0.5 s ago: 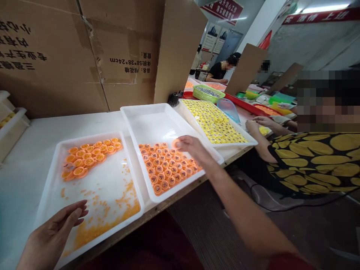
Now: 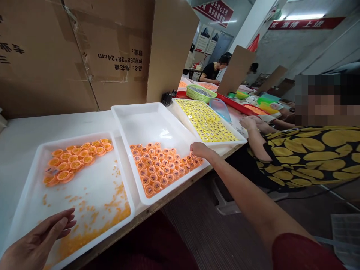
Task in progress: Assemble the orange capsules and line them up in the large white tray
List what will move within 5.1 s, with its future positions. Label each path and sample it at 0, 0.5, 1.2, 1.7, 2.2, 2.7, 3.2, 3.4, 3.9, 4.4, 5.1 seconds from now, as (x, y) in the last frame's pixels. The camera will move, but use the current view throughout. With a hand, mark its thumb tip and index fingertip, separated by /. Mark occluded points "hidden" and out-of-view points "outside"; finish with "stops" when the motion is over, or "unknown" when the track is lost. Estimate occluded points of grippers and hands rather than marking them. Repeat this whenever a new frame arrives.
orange capsule: (192, 154) (190, 156) (185, 160) stops
orange capsule: hidden hidden hidden (66, 176) (92, 193) (83, 200) (80, 198) (80, 197) (85, 191) (83, 201) (82, 195)
clear printed capsule lid: hidden hidden hidden hidden (65, 211) (44, 215) (58, 210) hidden hidden hidden hidden
right hand: (188, 152)/(189, 148) (193, 155)/(191, 155) (92, 181)/(89, 177) (74, 174)/(73, 173) (102, 188)/(100, 191) (94, 196)/(92, 197) (89, 192)/(88, 194) (90, 191)/(90, 192) (92, 186)/(94, 188) (86, 195)/(87, 195) (89, 190)/(92, 191)

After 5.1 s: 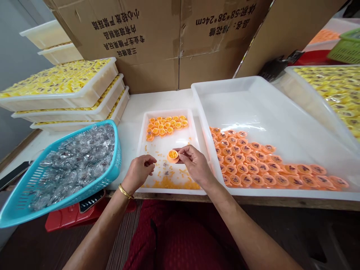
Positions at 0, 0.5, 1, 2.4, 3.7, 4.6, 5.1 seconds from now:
clear printed capsule lid: hidden hidden hidden (163, 156) (169, 158) (174, 157) (174, 158)
left hand: (156, 166)/(158, 164) (154, 169)/(161, 168) (162, 158)/(164, 161) (163, 155)/(163, 149) (170, 160)/(168, 155) (174, 157)/(174, 153) (176, 156)/(176, 154)

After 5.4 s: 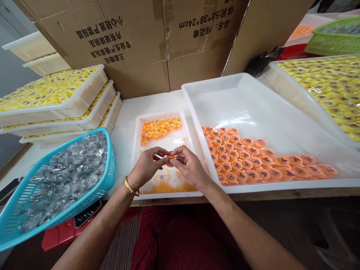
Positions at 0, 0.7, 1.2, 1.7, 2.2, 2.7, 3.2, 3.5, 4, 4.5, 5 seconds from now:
orange capsule: (170, 157) (179, 164) (283, 147) hidden hidden hidden hidden hidden hidden hidden hidden
orange capsule: hidden hidden hidden hidden hidden hidden (163, 133) (167, 143) (169, 160) (164, 166) (163, 168)
clear printed capsule lid: (170, 157) (179, 163) (283, 146) hidden hidden hidden hidden hidden hidden hidden hidden
left hand: (171, 158)/(168, 156) (178, 164)/(169, 147) (163, 166)/(163, 162) (161, 166)/(161, 164) (157, 167)/(158, 166) (160, 177)/(164, 172) (150, 171)/(156, 171) (151, 171)/(157, 172) (151, 171)/(157, 167) (152, 171)/(160, 168) (153, 164)/(154, 161)
right hand: (169, 160)/(172, 156) (180, 159)/(180, 149) (282, 144)/(279, 142) (292, 139)/(285, 137) (279, 128)/(272, 130) (202, 142)/(198, 143) (167, 133)/(164, 130) (167, 144)/(170, 140) (178, 158)/(168, 157) (171, 164)/(170, 165) (166, 170)/(168, 170)

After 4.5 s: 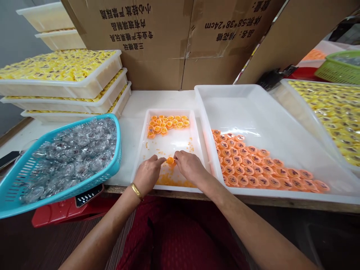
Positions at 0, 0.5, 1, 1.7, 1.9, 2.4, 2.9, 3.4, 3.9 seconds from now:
orange capsule: (170, 160) (171, 161) (173, 162) (176, 158) (176, 158) (176, 159) (179, 156) stops
clear printed capsule lid: hidden (163, 159) (173, 160) (170, 157) (166, 158) (163, 158) (179, 156) (177, 157) (179, 154)
left hand: (159, 163)/(166, 162) (162, 157)/(163, 154) (171, 162)/(177, 157) (169, 157)/(168, 154) (166, 157)/(164, 153) (164, 154)/(163, 151) (180, 156)/(174, 155) (180, 155)/(175, 157) (181, 156)/(179, 157)
right hand: (177, 159)/(176, 160) (174, 164)/(176, 164) (176, 161)/(180, 162) (178, 160)/(182, 160) (179, 160)/(182, 160) (180, 159)/(182, 160) (180, 158)/(182, 160) (180, 160)/(181, 159) (182, 157)/(183, 151)

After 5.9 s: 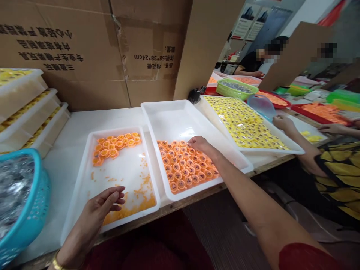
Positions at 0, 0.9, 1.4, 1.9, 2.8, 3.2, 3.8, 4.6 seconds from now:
orange capsule: hidden (131, 151) (128, 181) (127, 183) (123, 175) (123, 175) (126, 181) (121, 184)
handful of clear lids: hidden hidden hidden hidden (6, 194) (96, 188) (99, 182) (85, 186)
left hand: (122, 191)/(126, 189) (114, 194)/(121, 191) (112, 194)/(117, 187) (37, 194)/(48, 183) (37, 192)/(41, 183) (97, 200)/(108, 183) (112, 185)/(111, 187) (109, 185)/(112, 181)
right hand: (189, 144)/(190, 144) (130, 153)/(132, 150) (137, 180)/(131, 173) (132, 181)/(133, 184) (130, 176)/(130, 178) (130, 176)/(129, 178) (133, 182)/(133, 185) (130, 185)/(128, 188)

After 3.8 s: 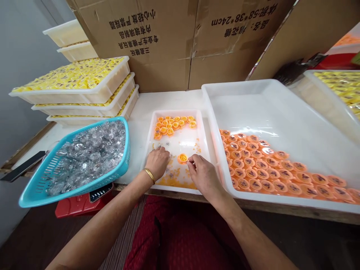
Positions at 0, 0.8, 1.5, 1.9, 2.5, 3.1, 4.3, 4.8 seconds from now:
left hand: (168, 158)/(167, 159) (173, 157)/(173, 154) (169, 152)/(169, 153) (175, 158)/(174, 153) (184, 155)/(181, 153) (191, 181)/(192, 181) (185, 150)/(190, 150) (174, 160)/(177, 157)

